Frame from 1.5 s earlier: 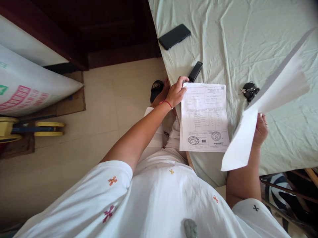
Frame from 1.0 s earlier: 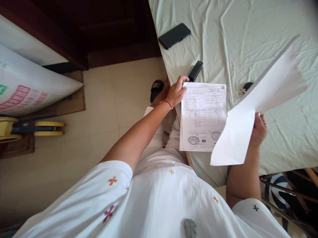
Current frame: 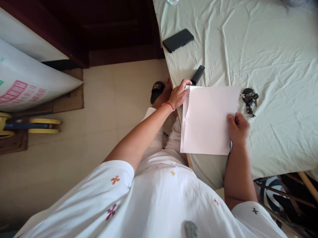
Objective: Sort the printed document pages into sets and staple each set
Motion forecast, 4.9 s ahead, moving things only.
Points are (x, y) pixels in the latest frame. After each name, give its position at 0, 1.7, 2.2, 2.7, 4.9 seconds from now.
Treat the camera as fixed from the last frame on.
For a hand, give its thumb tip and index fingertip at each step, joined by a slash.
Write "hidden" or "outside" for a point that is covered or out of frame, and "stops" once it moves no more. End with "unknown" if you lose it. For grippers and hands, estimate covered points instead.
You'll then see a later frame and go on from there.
stack of printed document pages: (207, 120) (213, 122) (274, 77) (225, 141) (203, 141)
blank white sheet with torn edge: (210, 120) (214, 122) (273, 79) (225, 141) (203, 141)
left hand: (190, 88)/(192, 85) (200, 85)/(199, 79) (208, 109)/(204, 105) (203, 113)/(204, 108) unknown
right hand: (229, 116)/(228, 117) (226, 128)/(226, 127) (251, 119)/(248, 118) (233, 128)/(227, 120) (219, 108)/(213, 104)

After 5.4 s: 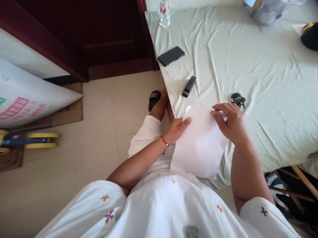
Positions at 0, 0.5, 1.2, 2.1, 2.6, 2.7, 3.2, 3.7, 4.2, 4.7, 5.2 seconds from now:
stack of printed document pages: (200, 142) (196, 138) (195, 137) (197, 140) (196, 138) (194, 138) (195, 138) (189, 131) (188, 132) (187, 132) (189, 137)
blank white sheet with torn edge: (200, 142) (196, 138) (195, 137) (197, 140) (196, 138) (194, 138) (195, 138) (189, 131) (188, 132) (187, 132) (189, 137)
left hand: (192, 118)/(190, 128) (183, 115)/(186, 120) (187, 123)/(186, 118) (191, 132)/(191, 128) (187, 130)/(188, 125) (186, 129)/(186, 124) (185, 132)/(185, 124) (181, 124)/(179, 119) (179, 121)/(177, 119) (179, 123)/(176, 119) (181, 126)/(179, 122)
right hand: (214, 113)/(212, 109) (212, 129)/(207, 131) (215, 129)/(211, 127) (223, 112)/(216, 109) (216, 126)/(212, 119) (213, 129)/(208, 125) (213, 122)/(209, 127) (210, 133)/(207, 135) (211, 146)/(211, 153) (212, 151)/(212, 154) (217, 154)/(212, 155)

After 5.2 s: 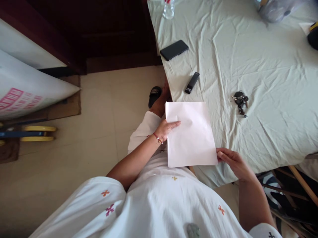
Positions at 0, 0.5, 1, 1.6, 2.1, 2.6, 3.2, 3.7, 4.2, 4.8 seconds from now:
stack of printed document pages: (190, 134) (194, 136) (195, 136) (200, 136) (199, 136) (198, 136) (199, 137) (197, 137) (198, 139) (193, 135)
blank white sheet with torn edge: (190, 134) (194, 136) (195, 136) (200, 136) (199, 136) (198, 136) (199, 137) (197, 137) (198, 139) (193, 135)
left hand: (183, 123)/(181, 119) (188, 128)/(186, 123) (188, 130)/(187, 123) (184, 113)/(186, 115) (186, 112)/(185, 103) (183, 108)/(183, 106) (187, 121)/(186, 112) (186, 120)/(187, 104) (185, 113)/(184, 109) (179, 112)/(177, 106)
right hand: (218, 152)/(213, 153) (215, 122)/(215, 124) (218, 115)/(217, 118) (216, 113)/(215, 119) (215, 112)/(214, 119) (214, 110)/(213, 116) (218, 109)/(216, 115) (213, 105)/(210, 98) (211, 107)/(208, 107) (210, 118)/(210, 122)

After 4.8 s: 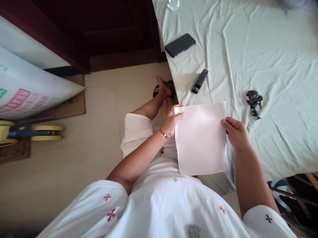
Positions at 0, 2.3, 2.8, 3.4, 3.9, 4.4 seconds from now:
stack of printed document pages: (201, 139) (211, 121) (213, 122) (213, 123) (216, 125) (214, 129)
blank white sheet with torn edge: (201, 139) (211, 121) (213, 122) (224, 124) (221, 126) (214, 129)
left hand: (186, 114)/(184, 107) (189, 89)/(191, 80) (197, 82)/(200, 85) (193, 88)/(204, 86) (198, 89)/(204, 83) (199, 127)/(195, 116)
right hand: (220, 120)/(219, 125) (226, 107)/(227, 107) (228, 108)/(229, 108) (232, 108)/(231, 108) (233, 111)/(233, 111) (233, 114)/(231, 114)

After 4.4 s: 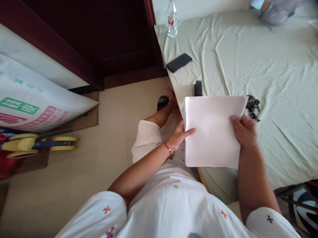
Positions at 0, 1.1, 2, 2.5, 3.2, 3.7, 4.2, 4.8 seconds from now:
stack of printed document pages: (214, 132) (203, 134) (202, 132) (201, 132) (199, 134) (199, 125) (200, 133) (198, 128)
blank white sheet with torn edge: (214, 132) (204, 134) (202, 132) (201, 132) (204, 137) (203, 154) (205, 132) (228, 130)
left hand: (198, 129)/(195, 121) (192, 151)/(192, 148) (183, 153)/(178, 157) (181, 154)/(175, 158) (183, 154)/(176, 157) (182, 154)/(178, 158) (184, 154)/(181, 159) (185, 146)/(187, 151)
right hand: (231, 117)/(229, 117) (219, 119)/(219, 119) (219, 118)/(220, 120) (217, 119)/(217, 118) (232, 132)/(230, 129) (235, 137)/(231, 138) (220, 125)/(219, 126) (239, 122)/(239, 121)

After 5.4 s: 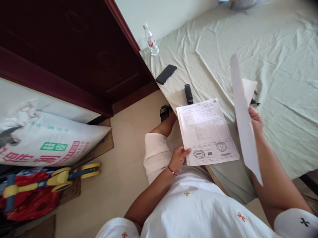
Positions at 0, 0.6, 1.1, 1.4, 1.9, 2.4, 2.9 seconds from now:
stack of printed document pages: (207, 132) (193, 137) (191, 137) (187, 138) (194, 140) (204, 134) (206, 136)
blank white sheet with torn edge: (245, 119) (217, 125) (216, 128) (212, 130) (225, 119) (277, 99) hidden
left hand: (193, 149)/(193, 147) (185, 143)/(183, 141) (191, 143)/(189, 145) (193, 144)/(191, 146) (186, 144)/(180, 135) (187, 145)/(187, 147) (189, 145)/(184, 143)
right hand: (239, 111)/(239, 112) (232, 115)/(237, 120) (229, 115)/(232, 117) (225, 117)/(228, 115) (240, 112)/(242, 113) (246, 107)/(239, 113) unknown

